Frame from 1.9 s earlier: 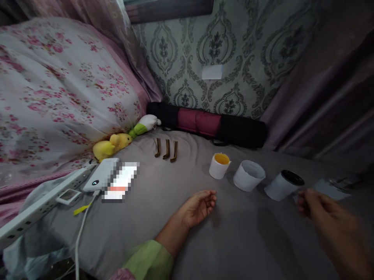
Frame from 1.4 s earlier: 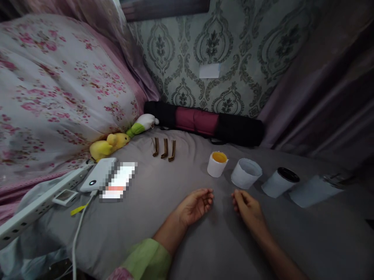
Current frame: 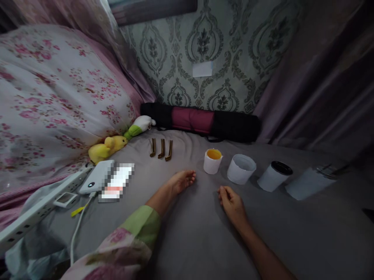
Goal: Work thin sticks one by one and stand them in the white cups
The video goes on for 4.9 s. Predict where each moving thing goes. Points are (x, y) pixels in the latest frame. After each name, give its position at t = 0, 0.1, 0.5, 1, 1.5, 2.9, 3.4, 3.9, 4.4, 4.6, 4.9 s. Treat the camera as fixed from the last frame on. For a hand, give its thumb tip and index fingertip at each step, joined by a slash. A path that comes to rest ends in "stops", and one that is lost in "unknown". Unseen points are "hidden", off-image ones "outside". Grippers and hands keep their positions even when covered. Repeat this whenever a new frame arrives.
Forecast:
left hand: (195, 173)/(196, 172) (191, 168)/(191, 168) (177, 158)/(177, 158) (167, 152)/(167, 152) (168, 153)/(169, 152) unknown

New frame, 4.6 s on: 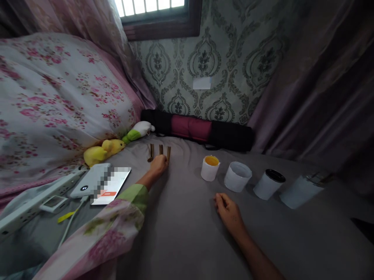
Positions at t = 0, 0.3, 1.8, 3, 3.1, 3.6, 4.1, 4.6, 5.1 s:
thin gold long-handled spoon: hidden hidden (177, 161) (191, 168) (191, 168) (199, 168) (208, 171) (216, 176) (221, 189)
left hand: (168, 162)/(167, 163) (168, 162)/(167, 163) (183, 168)/(184, 166) (201, 187)/(203, 182) (201, 187)/(203, 182) (202, 190)/(206, 186) (204, 194)/(209, 192) (204, 197)/(209, 196) (204, 200)/(211, 197)
right hand: (216, 195)/(214, 201) (216, 195)/(213, 202) (216, 196)/(214, 203) (219, 197)/(214, 197) (219, 197)/(214, 197) (219, 197)/(213, 196) (218, 198)/(213, 196) (220, 197)/(215, 196) (222, 197)/(217, 194)

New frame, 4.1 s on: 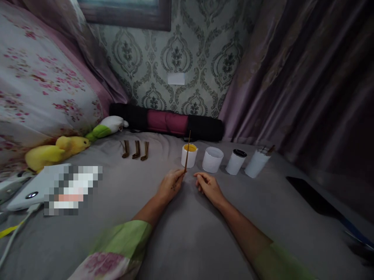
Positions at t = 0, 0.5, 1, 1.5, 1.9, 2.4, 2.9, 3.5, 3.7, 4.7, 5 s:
thin gold long-handled spoon: (188, 154) (195, 158) (200, 168) (202, 170) (203, 170) (207, 171) (208, 171) (208, 176) (208, 176) (213, 172) (219, 171)
left hand: (185, 175)/(190, 173) (185, 177)/(190, 177) (186, 181)/(192, 178) (185, 182)/(191, 178) (186, 183)/(191, 180) (187, 180)/(191, 178) (190, 174)/(192, 176) (193, 183)/(197, 183) (192, 184)/(195, 183) (191, 183)/(194, 182) (190, 182)/(194, 181)
right hand: (198, 176)/(194, 176) (199, 175)/(195, 175) (201, 174)/(197, 173) (200, 174)/(197, 171) (198, 175)/(196, 172) (201, 173)/(199, 172) (205, 171)/(203, 172) (207, 174)/(204, 174) (207, 173)/(205, 174) (229, 160)/(225, 163) (240, 161)/(236, 161)

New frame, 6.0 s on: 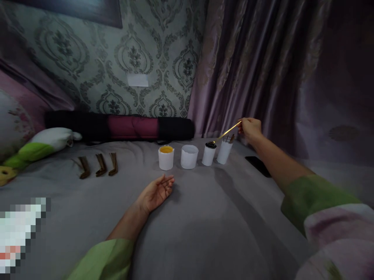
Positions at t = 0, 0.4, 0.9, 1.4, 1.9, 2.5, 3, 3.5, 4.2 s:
thin gold long-handled spoon: (227, 132) (223, 135) (217, 137) (213, 140) (214, 142) (213, 141) stops
right hand: (241, 121)/(238, 122) (234, 121)/(230, 123) (221, 127)/(219, 129) (214, 135)/(213, 135) (213, 136)/(212, 138) (213, 131)/(212, 137) (219, 127)/(216, 131) (209, 140)/(206, 143) (183, 167)/(181, 172)

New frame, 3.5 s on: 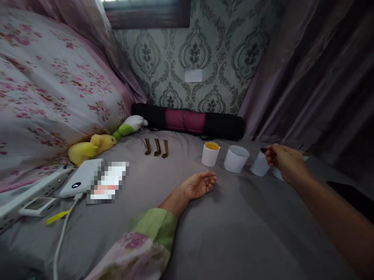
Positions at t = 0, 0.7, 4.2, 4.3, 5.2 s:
right hand: (272, 147)/(266, 149) (229, 170)/(226, 174) (229, 173)/(225, 179) stops

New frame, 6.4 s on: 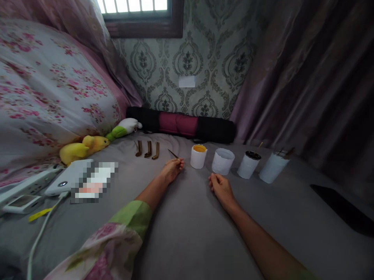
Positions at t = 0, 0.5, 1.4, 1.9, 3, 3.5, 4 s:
thin gold long-handled spoon: (175, 156) (179, 160) (189, 149) (202, 152) (213, 165) (216, 167) (215, 171)
left hand: (181, 161)/(183, 159) (187, 166)/(187, 163) (193, 169)/(196, 166) (195, 174)/(201, 171) (195, 180)/(203, 177) stops
right hand: (212, 174)/(208, 180) (212, 174)/(208, 180) (212, 174)/(209, 179) (215, 172)/(211, 175) (210, 175)/(208, 171) stops

